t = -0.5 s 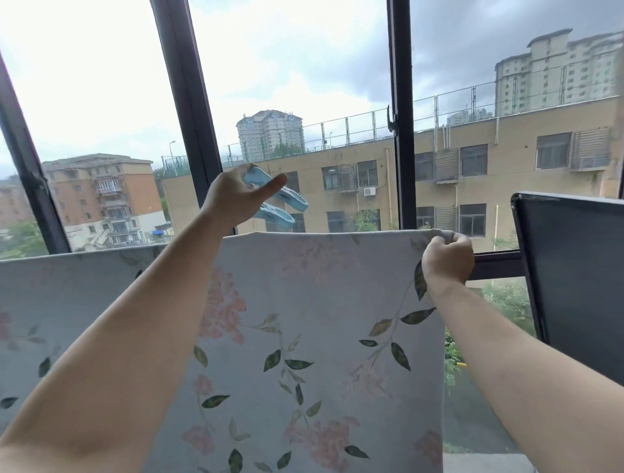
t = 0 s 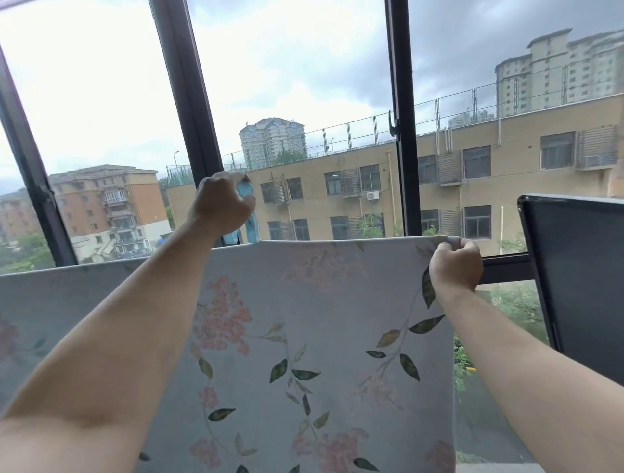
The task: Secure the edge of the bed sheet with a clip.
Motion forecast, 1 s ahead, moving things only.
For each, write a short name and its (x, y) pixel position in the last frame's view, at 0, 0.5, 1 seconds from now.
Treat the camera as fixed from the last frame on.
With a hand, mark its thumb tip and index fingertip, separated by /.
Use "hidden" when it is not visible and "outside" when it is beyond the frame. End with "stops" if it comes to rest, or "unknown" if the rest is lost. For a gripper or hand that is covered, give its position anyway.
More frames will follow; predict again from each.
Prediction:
light blue plastic clip: (242, 213) (239, 219) (244, 230)
left hand: (248, 197)/(244, 182) (243, 169)/(242, 188) (250, 196)/(248, 217)

